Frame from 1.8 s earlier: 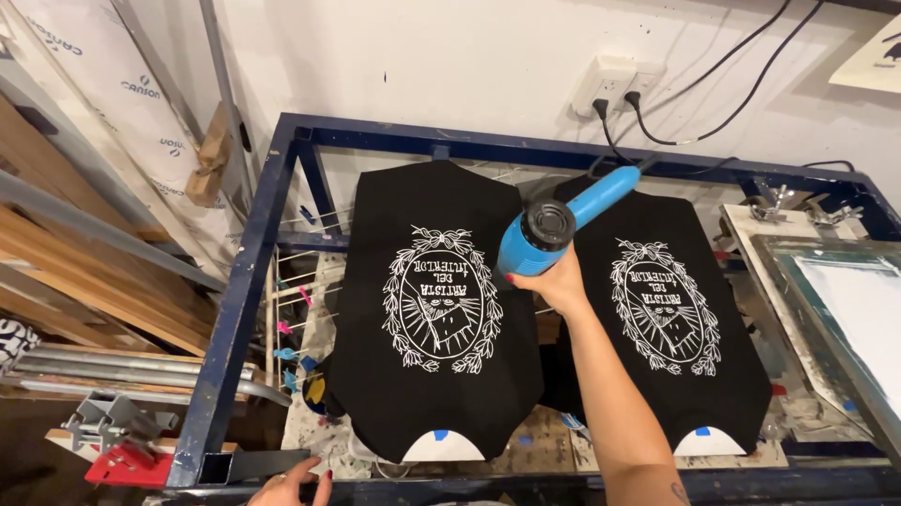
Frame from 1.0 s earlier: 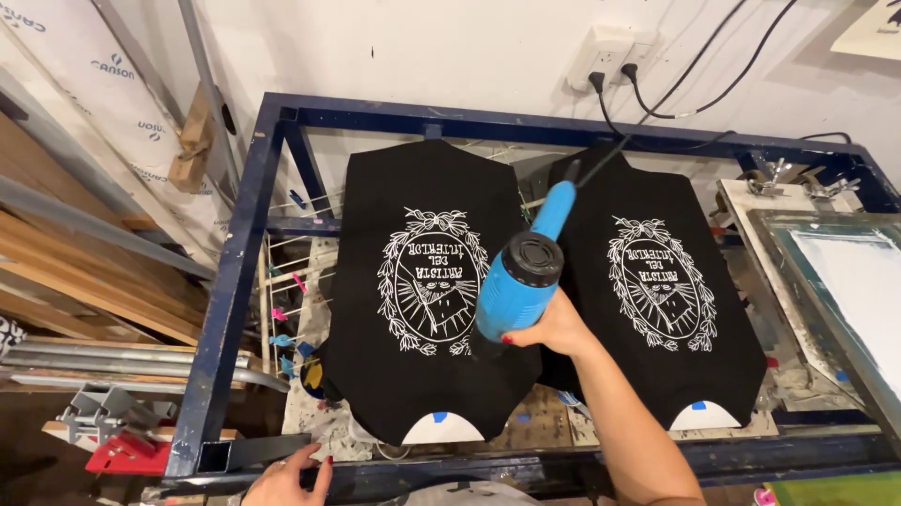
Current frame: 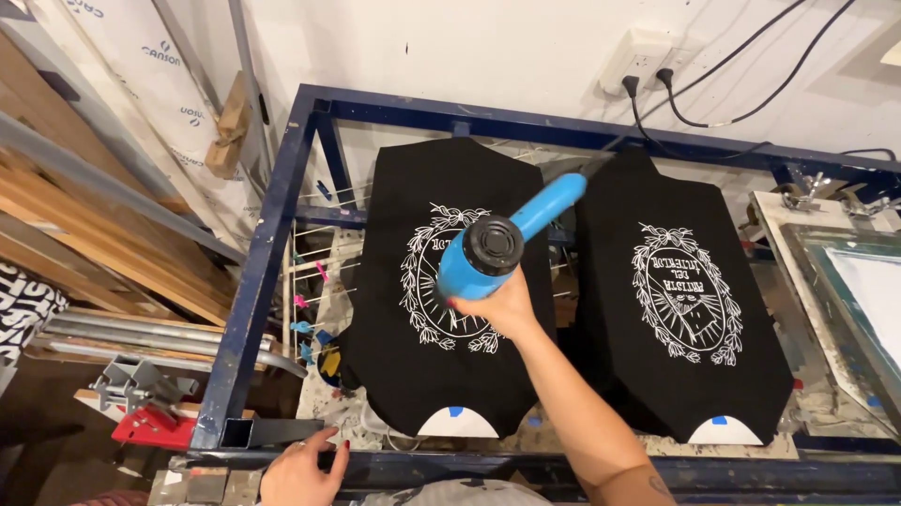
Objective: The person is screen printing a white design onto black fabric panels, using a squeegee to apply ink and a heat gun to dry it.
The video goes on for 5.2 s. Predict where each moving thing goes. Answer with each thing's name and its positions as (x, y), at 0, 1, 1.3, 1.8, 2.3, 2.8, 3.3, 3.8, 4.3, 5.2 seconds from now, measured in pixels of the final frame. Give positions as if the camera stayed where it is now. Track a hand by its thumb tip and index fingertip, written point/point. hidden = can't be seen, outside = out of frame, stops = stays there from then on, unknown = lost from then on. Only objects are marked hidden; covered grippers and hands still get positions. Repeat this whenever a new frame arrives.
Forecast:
blue heat gun: (487, 254) (441, 198) (442, 174) (478, 160) (502, 173) (517, 191) (546, 205) (547, 239) (531, 228) (475, 216)
right hand: (449, 300)/(470, 246) (413, 253)/(435, 197) (417, 230)/(438, 172) (444, 201)/(488, 153) (467, 223)/(491, 174) (482, 237)/(515, 181) (505, 247)/(541, 193) (523, 298)/(520, 250) (491, 268)/(516, 216) (437, 257)/(462, 205)

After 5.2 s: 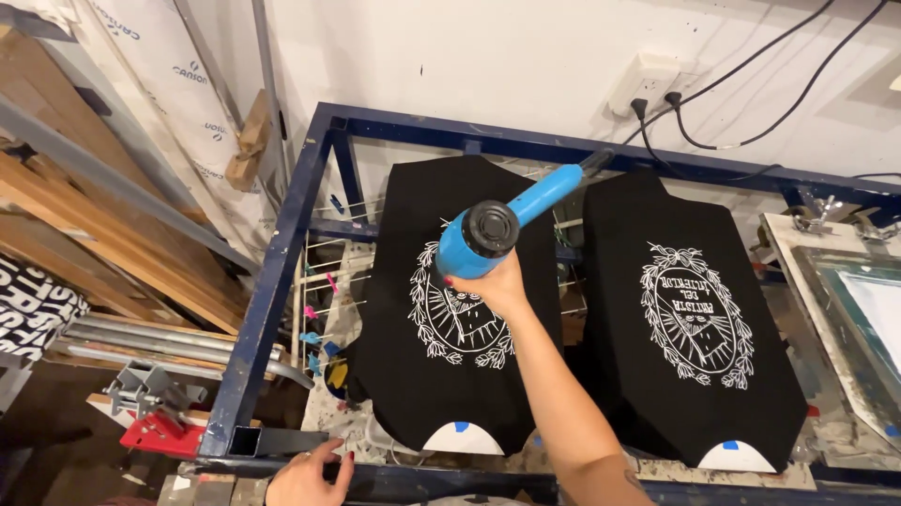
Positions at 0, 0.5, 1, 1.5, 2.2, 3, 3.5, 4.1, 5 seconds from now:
blue heat gun: (484, 238) (505, 253) (550, 275) (583, 266) (574, 226) (509, 180) (463, 210) (498, 287) (602, 325)
left hand: (352, 453)/(344, 444) (351, 451)/(344, 442) (353, 455)/(344, 444) (351, 460)/(342, 446) (354, 462)/(345, 447) (354, 463)/(349, 449) (354, 461)/(347, 448) (345, 463)/(336, 450) (469, 306)/(459, 269)
right hand: (446, 278)/(471, 227) (476, 306)/(483, 264) (522, 330)/(528, 276) (545, 308)/(572, 256) (530, 262)/(558, 220) (470, 217)/(513, 172) (436, 260)/(454, 220) (464, 345)/(472, 292) (548, 371)/(570, 329)

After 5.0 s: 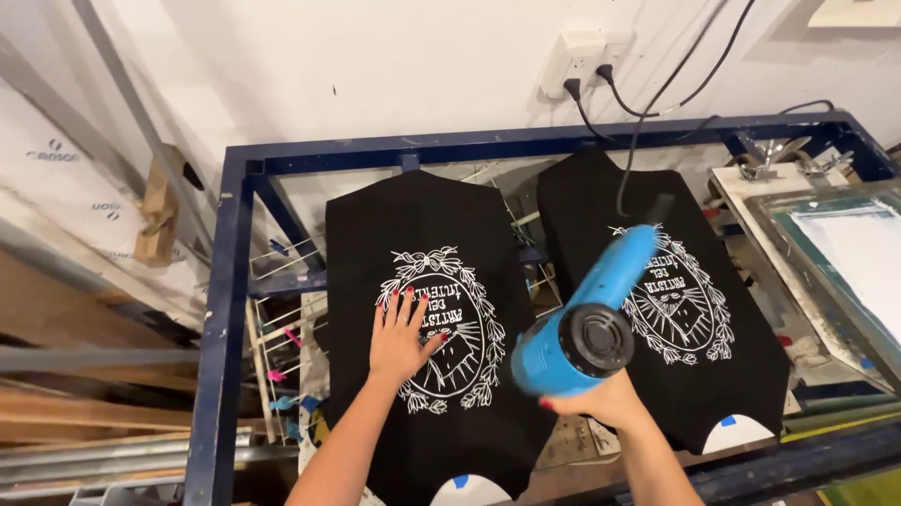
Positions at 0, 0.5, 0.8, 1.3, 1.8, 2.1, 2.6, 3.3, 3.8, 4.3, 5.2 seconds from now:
blue heat gun: (584, 342) (588, 334) (587, 337) (578, 339) (599, 337) (628, 333) (635, 349) (699, 377) (867, 489) (858, 345) (837, 325)
left hand: (443, 335)/(425, 297) (444, 337)/(425, 298) (432, 332)/(409, 294) (427, 397)/(403, 351) (450, 485)/(442, 414) (448, 413)/(441, 361) (440, 288)/(425, 251) (499, 395)/(500, 342) (493, 310)/(485, 271) (455, 379)/(432, 349) (391, 305)/(350, 305)
right hand: (539, 404)/(553, 351) (536, 386)/(556, 341) (532, 397)/(552, 338) (526, 407)/(543, 338) (546, 392)/(572, 321) (570, 390)/(596, 329) (573, 408)/(582, 327) (627, 441)/(643, 344) outside/(788, 486) (800, 404)/(804, 375) (793, 371)/(795, 335)

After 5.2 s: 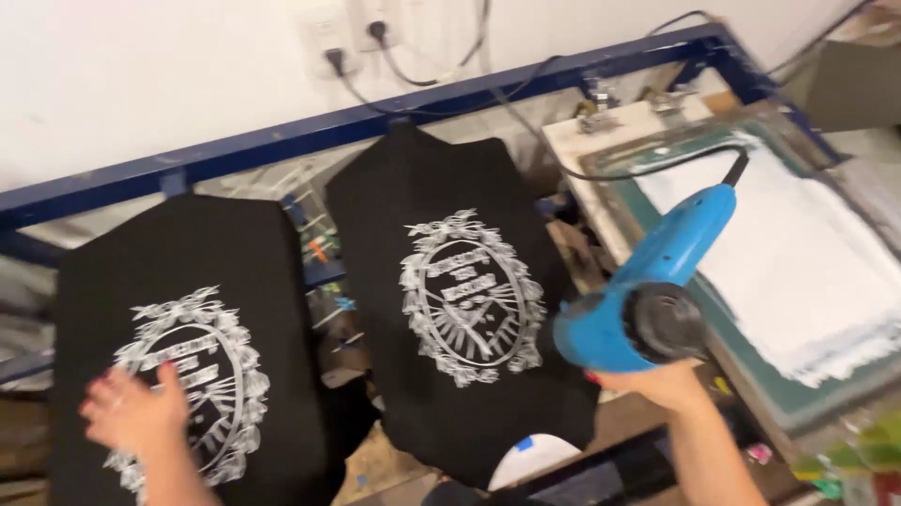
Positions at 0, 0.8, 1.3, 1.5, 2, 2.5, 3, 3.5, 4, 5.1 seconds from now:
blue heat gun: (645, 316) (652, 298) (612, 312) (600, 291) (531, 297) (479, 284) (462, 259) (464, 289) (538, 266) (616, 278)
left hand: (163, 362)/(110, 371) (233, 367)/(183, 358) (281, 430)/(225, 420) (353, 458)/(339, 426) outside outside/(435, 505) outside outside outside outside
right hand: (598, 378)/(605, 332) (594, 355)/(604, 294) (590, 388)/(583, 315) (563, 346)/(577, 279) (517, 373)/(506, 310) (469, 360)/(455, 305) (445, 329)/(437, 271) (478, 366)/(440, 306) (517, 329)/(511, 266) (595, 349)/(583, 272)

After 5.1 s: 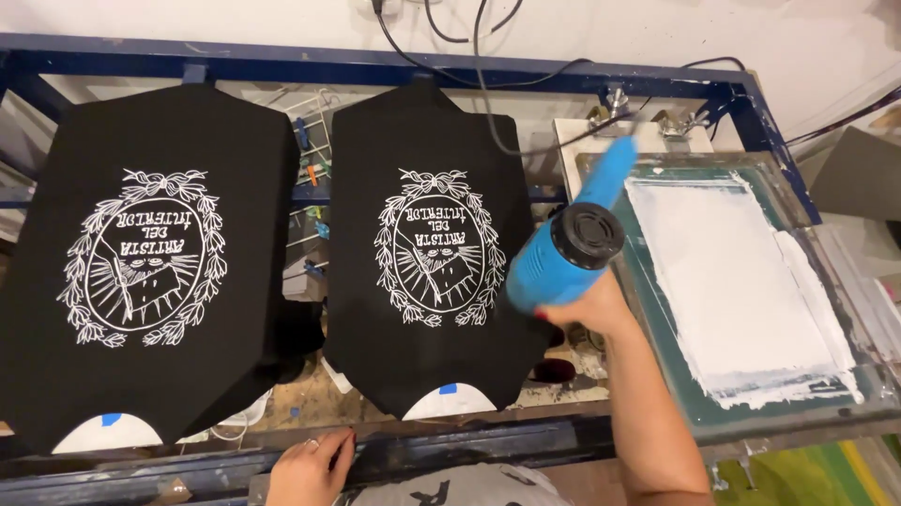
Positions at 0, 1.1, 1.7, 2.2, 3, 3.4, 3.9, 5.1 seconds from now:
blue heat gun: (573, 249) (478, 176) (433, 141) (491, 134) (548, 169) (570, 163) (589, 185) (562, 128)
left hand: (349, 444)/(347, 435) (363, 447)/(363, 442) (365, 444)/(364, 436) (362, 442)/(359, 435) (433, 316)/(407, 273) (482, 349)/(473, 298) (468, 288)/(457, 247) (519, 327)/(524, 285)
right hand: (536, 309)/(546, 239) (438, 226)/(461, 167) (397, 200)/(409, 141) (449, 188)/(463, 150) (504, 233)/(524, 172) (518, 217)/(555, 163) (545, 249)/(572, 176) (514, 194)/(543, 128)

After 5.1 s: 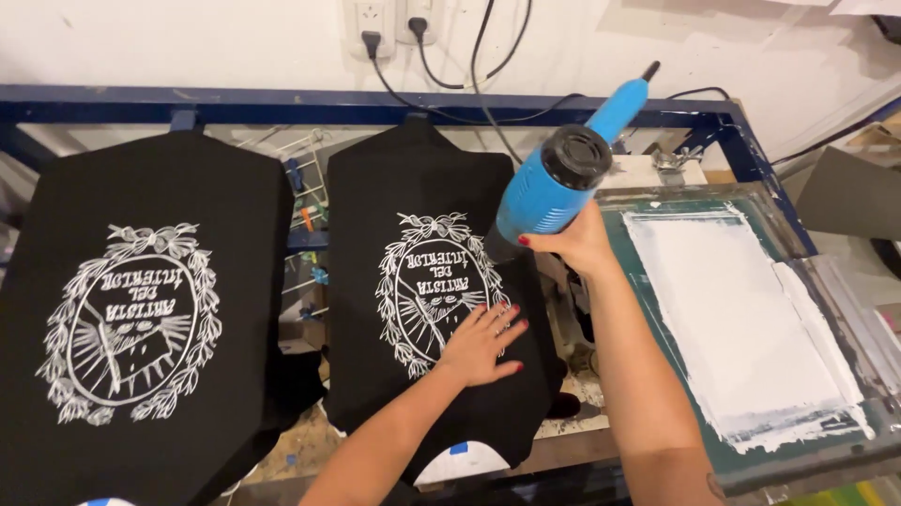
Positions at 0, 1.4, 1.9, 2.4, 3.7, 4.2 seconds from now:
blue heat gun: (562, 176) (485, 173) (432, 146) (480, 134) (519, 204) (483, 210)
left hand: (522, 368)/(525, 323) (454, 454)/(456, 409) (346, 476)/(356, 467) (359, 479)/(360, 466) stops
right hand: (516, 241)/(543, 175) (451, 231)/(462, 181) (402, 197)/(427, 133) (443, 185)/(466, 130) (485, 260)/(497, 209) (463, 273)/(458, 225)

